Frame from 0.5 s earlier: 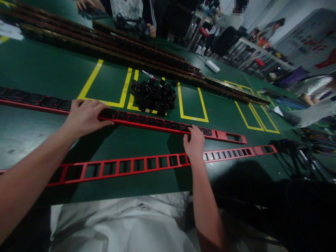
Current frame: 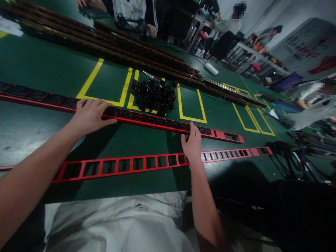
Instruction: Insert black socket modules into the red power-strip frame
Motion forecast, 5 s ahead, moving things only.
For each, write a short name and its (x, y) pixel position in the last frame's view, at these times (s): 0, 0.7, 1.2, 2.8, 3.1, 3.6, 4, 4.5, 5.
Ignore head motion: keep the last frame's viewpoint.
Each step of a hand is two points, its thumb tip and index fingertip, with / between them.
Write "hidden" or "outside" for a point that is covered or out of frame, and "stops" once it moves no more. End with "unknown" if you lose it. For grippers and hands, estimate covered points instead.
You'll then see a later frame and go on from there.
right hand: (184, 135)/(190, 123) (182, 135)/(185, 126) (180, 135)/(185, 121) (171, 134)/(175, 122) (171, 135)/(174, 123) (171, 134)/(174, 122) (171, 135)/(174, 122) (171, 135)/(173, 122) (165, 134)/(168, 119)

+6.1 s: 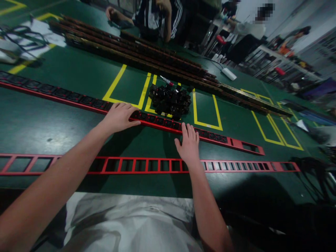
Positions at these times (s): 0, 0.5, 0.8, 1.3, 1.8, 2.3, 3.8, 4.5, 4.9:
left hand: (140, 121)/(138, 111) (140, 121)/(138, 111) (140, 121)/(138, 111) (142, 119)/(139, 109) (142, 120)/(139, 110) (147, 121)/(146, 111) (136, 118)/(131, 107) (140, 119)/(138, 110) (140, 119)/(137, 110)

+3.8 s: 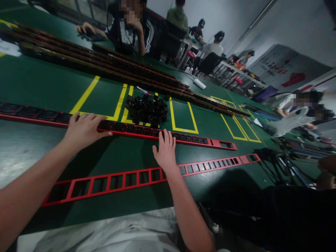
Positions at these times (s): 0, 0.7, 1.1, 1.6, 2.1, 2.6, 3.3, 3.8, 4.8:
left hand: (110, 129)/(105, 118) (116, 131)/(113, 121) (115, 131)/(112, 120) (104, 129)/(100, 117) (115, 130)/(109, 119) (114, 131)/(110, 118) (114, 130)/(110, 119) (113, 130)/(110, 118) (108, 129)/(106, 116)

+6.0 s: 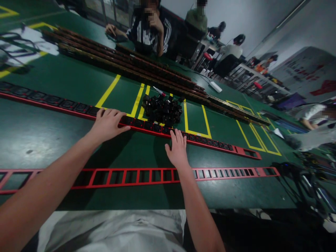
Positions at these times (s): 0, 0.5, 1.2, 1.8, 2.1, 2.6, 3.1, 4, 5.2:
left hand: (130, 125)/(125, 115) (129, 125)/(125, 115) (128, 125)/(126, 115) (134, 128)/(134, 117) (124, 125)/(117, 112) (126, 126)/(118, 114) (131, 128)/(126, 117) (131, 127)/(123, 117) (132, 127)/(126, 117)
right hand: (168, 144)/(170, 129) (168, 144)/(170, 129) (170, 142)/(167, 136) (175, 140)/(173, 134) (170, 142)/(172, 130) (170, 143)/(173, 130) (172, 142)/(179, 131) (170, 142)/(171, 131) (172, 141)/(174, 131)

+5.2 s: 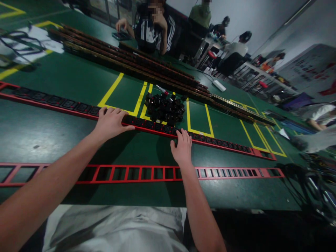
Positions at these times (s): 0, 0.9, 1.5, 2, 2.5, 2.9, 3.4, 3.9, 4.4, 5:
red power-strip frame filled with black sockets: (154, 127) (154, 127) (155, 128) (155, 127) (155, 128) (154, 128) (155, 128) (159, 128) stops
left hand: (134, 126)/(129, 116) (134, 126)/(128, 116) (134, 126)/(128, 116) (134, 126)/(128, 116) (134, 126)/(128, 116) (128, 125)/(123, 113) (126, 125)/(118, 114) (137, 128)/(130, 118) (131, 126)/(124, 116) (131, 126)/(122, 116)
right hand: (174, 141)/(176, 131) (182, 139)/(184, 129) (177, 139)/(177, 133) (172, 141)/(171, 132) stops

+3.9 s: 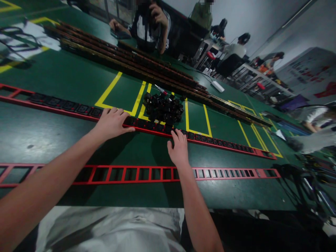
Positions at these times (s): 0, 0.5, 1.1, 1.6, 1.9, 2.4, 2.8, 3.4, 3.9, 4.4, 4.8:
left hand: (135, 128)/(128, 117) (129, 126)/(122, 115) stops
right hand: (171, 141)/(171, 131) (170, 141)/(171, 129) (170, 141)/(170, 131) (169, 142)/(170, 130) (163, 145)/(162, 131) (164, 137)/(163, 131) (165, 137)/(163, 128) (158, 142)/(155, 129) (156, 142)/(152, 126) (151, 138)/(148, 127) (157, 134)/(153, 127)

